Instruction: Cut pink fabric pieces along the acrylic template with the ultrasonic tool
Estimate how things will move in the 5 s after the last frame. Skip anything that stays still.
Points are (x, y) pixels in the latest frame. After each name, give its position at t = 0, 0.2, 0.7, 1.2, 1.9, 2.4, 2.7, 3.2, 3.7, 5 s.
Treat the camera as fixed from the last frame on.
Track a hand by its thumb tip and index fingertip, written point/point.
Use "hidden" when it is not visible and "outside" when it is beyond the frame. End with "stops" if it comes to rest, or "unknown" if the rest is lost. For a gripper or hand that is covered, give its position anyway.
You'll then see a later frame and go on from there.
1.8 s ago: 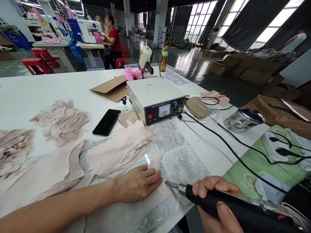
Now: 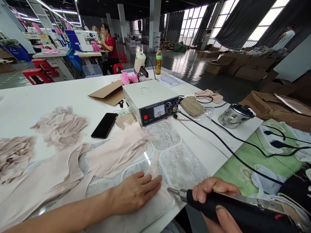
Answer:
black ultrasonic handheld tool: (236, 210) (233, 207) (232, 203) (220, 195) (240, 219) (233, 220) (232, 215) (220, 182) (215, 175) (212, 173)
sheer pale pink fabric piece: (148, 208) (147, 208) (148, 206) (147, 206) (145, 215) (140, 222) (138, 214) (139, 203) (136, 201) (133, 207)
metal tweezers: (243, 199) (240, 198) (240, 191) (228, 183) (248, 207) (242, 210) (242, 207) (225, 170) (220, 165) (217, 163)
left hand: (151, 190)/(161, 184) (151, 190)/(160, 184) (149, 188)/(160, 183) (150, 191)/(159, 184) (152, 198)/(162, 193) (148, 198)/(155, 197) (153, 189)/(161, 183) (157, 185)/(164, 175) (157, 184)/(159, 175) (155, 187)/(153, 180)
right hand: (221, 202)/(219, 194) (222, 201)/(218, 194) (214, 192)/(212, 185) (202, 183)/(202, 180) (221, 207)/(217, 199) (217, 213)/(213, 203) (219, 208)/(215, 197) (200, 168)/(204, 162) (199, 165)/(202, 159) (202, 168)/(201, 161)

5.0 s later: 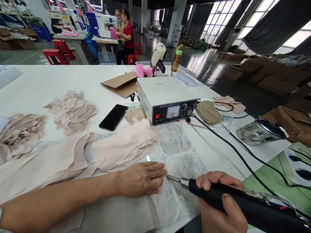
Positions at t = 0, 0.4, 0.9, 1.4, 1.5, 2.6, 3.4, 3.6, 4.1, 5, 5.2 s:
black ultrasonic handheld tool: (238, 202) (236, 201) (250, 223) (250, 221) (249, 219) hidden (236, 211) (232, 208) (238, 223) (237, 220) (238, 220)
sheer pale pink fabric piece: (134, 210) (134, 211) (138, 209) (145, 211) (145, 210) (146, 214) (135, 215) (130, 217) (132, 218) stops
metal tweezers: (248, 192) (247, 193) (261, 210) (261, 207) (259, 205) hidden (245, 201) (243, 199) (249, 212) (248, 209) (249, 209)
left hand: (159, 193)/(158, 185) (159, 193)/(157, 184) (161, 191)/(164, 183) (162, 193)/(166, 191) (162, 193)/(165, 192) (161, 198)/(163, 195) (157, 197)/(158, 195) (157, 198)/(156, 195) (156, 197)/(155, 195) (157, 198)/(156, 194) (157, 200)/(158, 193)
right hand: (225, 192)/(223, 183) (221, 190)/(221, 184) (233, 206)/(229, 197) (232, 205)/(226, 195) (232, 206)/(226, 196) unknown

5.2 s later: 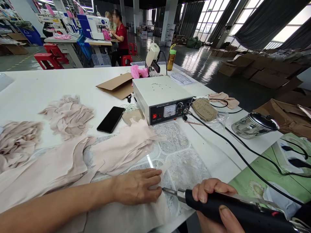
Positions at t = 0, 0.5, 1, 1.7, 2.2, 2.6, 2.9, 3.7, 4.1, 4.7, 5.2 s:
black ultrasonic handheld tool: (233, 210) (232, 209) (234, 207) (223, 192) (220, 200) (222, 200) (224, 201) (232, 210) (246, 227) (239, 224) (262, 231)
sheer pale pink fabric piece: (135, 216) (132, 216) (132, 215) (128, 217) (128, 218) (129, 217) (129, 216) (129, 217) (128, 217) (129, 216) (131, 224)
metal tweezers: (243, 199) (241, 199) (244, 198) (228, 182) (227, 191) (227, 190) (231, 190) (239, 197) (254, 211) (249, 210) (263, 211)
left hand: (159, 199)/(159, 191) (158, 201)/(157, 190) (158, 200)/(157, 190) (156, 199)/(154, 193) (157, 199)/(154, 196) (156, 198)/(154, 194) (157, 199)/(154, 193) (155, 201)/(155, 193) (154, 202)/(154, 196) (154, 202)/(154, 196) (147, 197)/(153, 193)
right hand: (225, 203)/(218, 195) (224, 202)/(217, 195) (226, 201)/(220, 192) (213, 185)/(213, 179) (217, 194)/(213, 187) (211, 191)/(211, 188) (211, 192)/(210, 188) (219, 201)/(216, 193) (230, 214)/(225, 203) (220, 208)/(218, 200) (241, 213)/(238, 203)

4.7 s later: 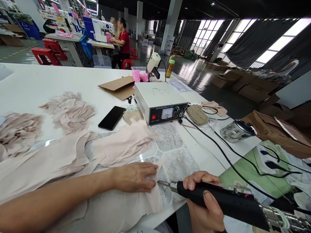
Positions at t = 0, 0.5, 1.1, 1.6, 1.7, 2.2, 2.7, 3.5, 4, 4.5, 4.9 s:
black ultrasonic handheld tool: (220, 200) (238, 209) (247, 223) (226, 212) (225, 211) (223, 209) (225, 208) (189, 188) stops
sheer pale pink fabric piece: (127, 204) (130, 208) (127, 215) (126, 218) (126, 218) (126, 217) (127, 218) (122, 213) outside (92, 223) outside
layered pale pink fabric panel: hidden (63, 189) (63, 189) (63, 189) (63, 189) (63, 189) (63, 189) (63, 189) (63, 189) (55, 215) (51, 219)
metal tweezers: (227, 188) (238, 192) (247, 205) (229, 196) (228, 195) (226, 193) (228, 194) hidden hidden hidden (85, 184)
left hand: (151, 192)/(151, 187) (146, 186)/(150, 183) (141, 200)/(154, 195) (147, 207)/(156, 199) (147, 206)/(156, 199) (147, 207)/(155, 200) (144, 201)/(154, 194) (130, 191)/(127, 193) outside (43, 213)/(53, 208) (34, 214)/(30, 223)
right hand: (206, 188)/(205, 183) (223, 195)/(221, 188) (231, 208)/(228, 198) (212, 198)/(210, 190) (211, 198)/(209, 189) (208, 196)/(206, 189) (211, 195)/(210, 189) unknown

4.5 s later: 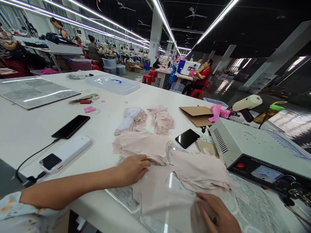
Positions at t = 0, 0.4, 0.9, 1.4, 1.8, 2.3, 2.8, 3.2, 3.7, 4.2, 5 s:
sheer pale pink fabric piece: (168, 210) (158, 205) (158, 205) (158, 205) (158, 205) (158, 205) (165, 197) (157, 186) (152, 188) (152, 188) (171, 187)
layered pale pink fabric panel: (148, 178) (146, 179) (149, 185) (148, 188) (150, 187) (152, 147) (138, 139) stops
small pale pink fabric piece: hidden hidden hidden hidden hidden hidden (195, 164) (195, 164) (197, 164) (198, 160) (212, 232)
metal tweezers: hidden (165, 173) (165, 177) (169, 178) (176, 181) hidden hidden hidden hidden hidden hidden
left hand: (146, 171)/(148, 172) (139, 166)/(137, 170) (138, 171)/(137, 178) (132, 173)/(137, 169) (128, 171)/(128, 172) (139, 137)/(140, 137) (141, 179)/(148, 189) (143, 165)/(151, 169) (183, 166)/(180, 172) (185, 161)/(185, 167) (167, 226)/outside
right hand: (198, 200)/(194, 192) (170, 170)/(167, 169) (170, 175)/(165, 175) (168, 176)/(165, 177) (173, 176)/(168, 176) (172, 139)/(172, 136) (208, 200)/(202, 199) (214, 186)/(209, 177) (216, 182)/(211, 168) (207, 170)/(201, 165) outside/(238, 225)

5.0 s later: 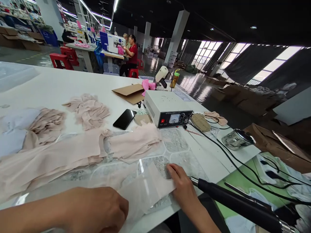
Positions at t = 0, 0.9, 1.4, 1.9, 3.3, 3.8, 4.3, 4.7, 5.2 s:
black ultrasonic handheld tool: (241, 206) (241, 206) hidden hidden (237, 191) (237, 188) (234, 186) (229, 186) (236, 190)
sheer pale pink fabric piece: (109, 183) (131, 191) (142, 183) (143, 182) (141, 182) (141, 183) stops
small pale pink fabric piece: (148, 188) (154, 177) (159, 172) stops
metal tweezers: (248, 196) (248, 196) (248, 196) hidden (237, 168) (236, 166) (233, 164) (229, 164) (237, 168)
left hand: (108, 226)/outside (167, 180)/(173, 181) (170, 181)/(177, 178) stops
right hand: (179, 179)/(165, 165) (188, 176)/(182, 169) unknown

